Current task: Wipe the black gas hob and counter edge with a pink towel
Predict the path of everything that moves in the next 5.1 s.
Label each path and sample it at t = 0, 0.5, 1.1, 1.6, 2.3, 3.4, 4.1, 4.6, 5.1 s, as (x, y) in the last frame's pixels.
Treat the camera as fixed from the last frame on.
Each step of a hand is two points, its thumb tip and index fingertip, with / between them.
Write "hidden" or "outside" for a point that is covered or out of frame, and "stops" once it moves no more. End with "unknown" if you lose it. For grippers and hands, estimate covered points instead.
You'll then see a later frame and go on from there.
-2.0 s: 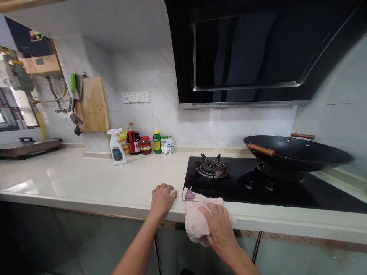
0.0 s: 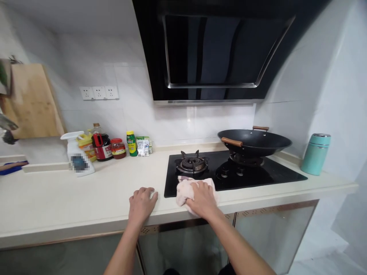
pink towel: (194, 193) (223, 190) (199, 192) (185, 193) (187, 199) (153, 212) (198, 206) (136, 213) (161, 196)
left hand: (155, 193)/(153, 191) (154, 192)/(153, 191) (155, 193)/(154, 191) (156, 188)/(155, 185) (190, 213)/(185, 196) (147, 230)/(150, 205) (207, 227)/(201, 200) (140, 213)/(137, 199) (169, 193)/(168, 183)
right hand: (190, 199)/(192, 187) (223, 192)/(221, 182) (195, 197)/(196, 185) (177, 204)/(178, 184) (220, 186)/(219, 185) (222, 184)/(221, 188) (220, 185)/(220, 187) (219, 187)/(220, 186) (219, 188)/(220, 186)

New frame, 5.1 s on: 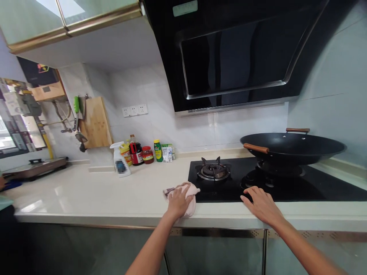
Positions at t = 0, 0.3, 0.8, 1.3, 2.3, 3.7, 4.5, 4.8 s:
pink towel: (182, 199) (187, 199) (187, 184) (187, 187) (179, 180) (206, 185) (222, 191) (213, 196)
left hand: (190, 196)/(189, 187) (194, 200)/(195, 189) (194, 180)/(192, 174) (192, 186)/(191, 179) (185, 176)/(185, 170) (221, 184)/(215, 176) (232, 190)/(230, 182) (224, 196)/(224, 188)

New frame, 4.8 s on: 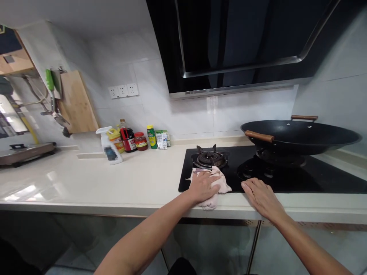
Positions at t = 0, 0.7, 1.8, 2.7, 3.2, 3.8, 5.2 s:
pink towel: (208, 186) hidden (197, 211) (182, 209) (190, 210) (198, 209) (210, 210)

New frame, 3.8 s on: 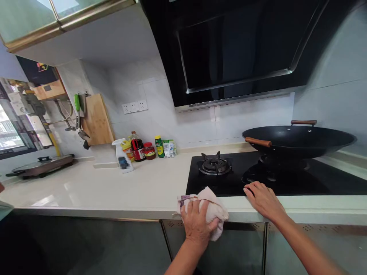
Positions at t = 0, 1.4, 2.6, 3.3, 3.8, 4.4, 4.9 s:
pink towel: (205, 212) (216, 212) (230, 213) (223, 214) (215, 209) (245, 209) (231, 203)
left hand: (216, 216)/(208, 202) (229, 220)/(221, 204) (249, 217)/(237, 202) (199, 200)/(201, 194) (183, 207)/(188, 203) stops
right hand: (246, 190)/(245, 189) (246, 191)/(245, 190) (250, 185)/(244, 187) (225, 211)/(223, 201) (206, 218)/(199, 199) (246, 221)/(241, 203) unknown

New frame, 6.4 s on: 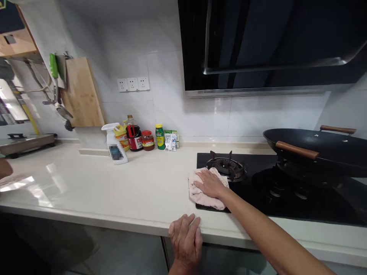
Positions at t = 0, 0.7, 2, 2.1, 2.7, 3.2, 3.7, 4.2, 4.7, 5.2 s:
pink towel: (208, 188) (160, 203) (175, 222) (170, 219) (191, 227) (209, 227) (174, 225) (225, 232) (230, 229) (233, 229)
left hand: (194, 228)/(200, 220) (194, 232)/(201, 224) (150, 196)/(152, 195) (150, 196)/(152, 195) (148, 195)/(150, 195) (151, 196)/(151, 195) (149, 196)/(150, 197) (149, 196)/(150, 197) (208, 209)/(213, 208) (209, 207)/(212, 206)
right hand: (195, 182)/(197, 174) (143, 210)/(145, 191) (160, 244)/(160, 206) (158, 246)/(157, 208) (191, 238)/(180, 225) (197, 243)/(193, 219) (169, 234)/(160, 221) (218, 247)/(213, 222) (221, 246)/(218, 221) (224, 248)/(222, 222)

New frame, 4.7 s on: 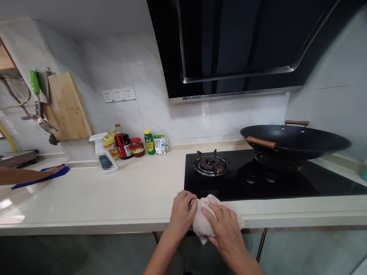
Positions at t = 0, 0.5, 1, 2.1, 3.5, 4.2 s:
pink towel: (213, 217) (216, 217) (268, 215) (273, 215) (242, 207) (251, 206)
right hand: (207, 234)/(202, 211) (210, 234)/(205, 211) (262, 225)/(257, 205) (265, 225)/(262, 205) (232, 202)/(230, 191) (239, 198)/(238, 190)

